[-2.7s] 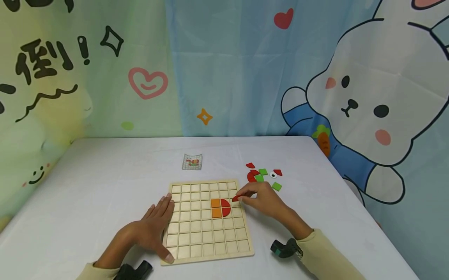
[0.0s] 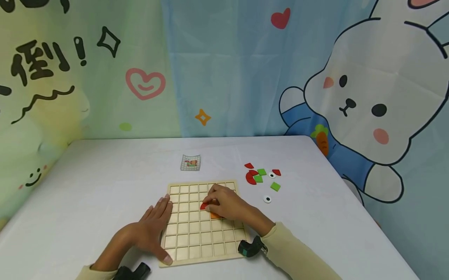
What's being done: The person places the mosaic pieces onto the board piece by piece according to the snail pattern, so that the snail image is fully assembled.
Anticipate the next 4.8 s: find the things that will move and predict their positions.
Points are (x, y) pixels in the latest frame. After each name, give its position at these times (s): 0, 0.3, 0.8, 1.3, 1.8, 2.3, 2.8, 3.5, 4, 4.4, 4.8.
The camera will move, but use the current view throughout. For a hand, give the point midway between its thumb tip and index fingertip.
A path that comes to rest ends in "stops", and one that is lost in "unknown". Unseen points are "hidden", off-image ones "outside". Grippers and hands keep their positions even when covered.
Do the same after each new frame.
red quarter-circle tile: (252, 181) (252, 181) (252, 181) (252, 181) (251, 181) (251, 181) (251, 183) (251, 184) (248, 182) (244, 182) (235, 185)
right hand: (210, 203) (210, 203) (212, 200) (235, 188) (252, 181) (256, 181) (255, 182) (255, 183) (253, 181) (250, 182) (240, 185)

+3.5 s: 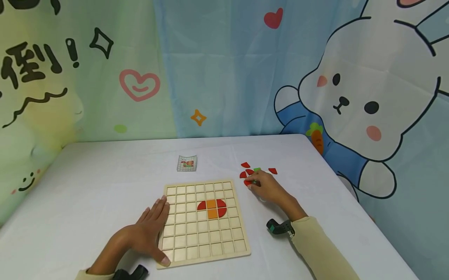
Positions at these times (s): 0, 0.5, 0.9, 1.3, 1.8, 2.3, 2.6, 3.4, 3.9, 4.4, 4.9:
red quarter-circle tile: (248, 183) (245, 181) (240, 182) (232, 184) (219, 193) (210, 205) (205, 211) (202, 214) stops
right hand: (252, 182) (250, 180) (247, 181) (236, 184) (225, 193) (214, 204) (209, 210) (208, 213) stops

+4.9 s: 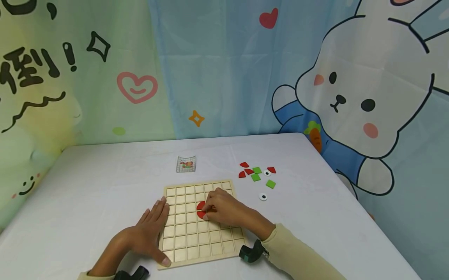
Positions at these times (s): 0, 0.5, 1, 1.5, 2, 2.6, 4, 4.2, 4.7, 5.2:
green square tile: (271, 184) (271, 184) (271, 184) (271, 184) (271, 183) (271, 183) (270, 185) (269, 185) (256, 187) (238, 198)
right hand: (209, 214) (211, 211) (225, 199) (241, 190) (260, 183) (272, 181) (275, 183) (274, 182) (261, 186) (243, 196)

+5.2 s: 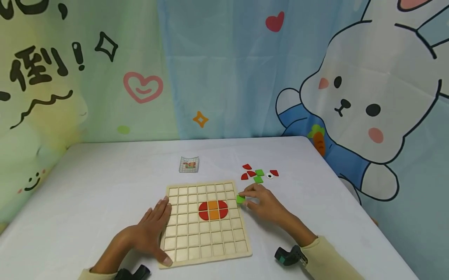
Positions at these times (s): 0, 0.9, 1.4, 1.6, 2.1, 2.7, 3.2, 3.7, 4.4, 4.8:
green square tile: (241, 200) (217, 224) stops
right hand: (246, 198) (222, 220) (221, 222) (221, 222) (220, 223) (220, 222) (225, 211) (239, 192) (249, 174) (249, 175)

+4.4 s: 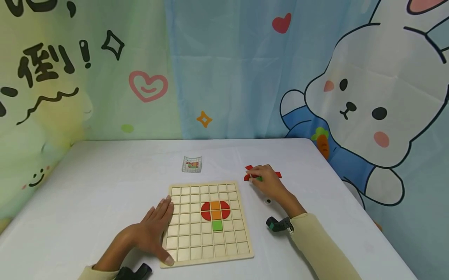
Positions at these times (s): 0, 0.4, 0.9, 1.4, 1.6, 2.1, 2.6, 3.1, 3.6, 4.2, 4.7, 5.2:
red quarter-circle tile: (247, 178) (248, 178) (250, 179) (251, 182) (250, 183) (246, 188) (239, 197) (235, 209) (228, 221) stops
right hand: (252, 175) (252, 177) (253, 178) (253, 182) (253, 182) (250, 186) (244, 194) (238, 204) (231, 217) (230, 220) stops

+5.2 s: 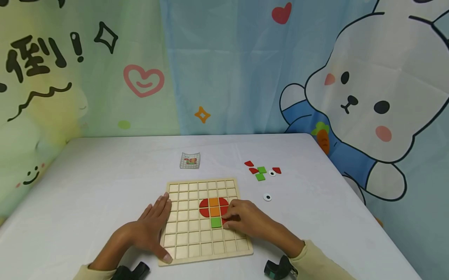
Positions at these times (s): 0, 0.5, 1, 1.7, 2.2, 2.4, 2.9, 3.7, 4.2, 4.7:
green square tile: (260, 177) (260, 177) (260, 177) (260, 177) (260, 177) (259, 177) (260, 178) (255, 180) (247, 183) (237, 189)
right hand: (227, 220) (226, 214) (244, 190) (260, 177) (265, 175) (264, 176) (263, 177) (259, 177) (251, 182) (240, 187)

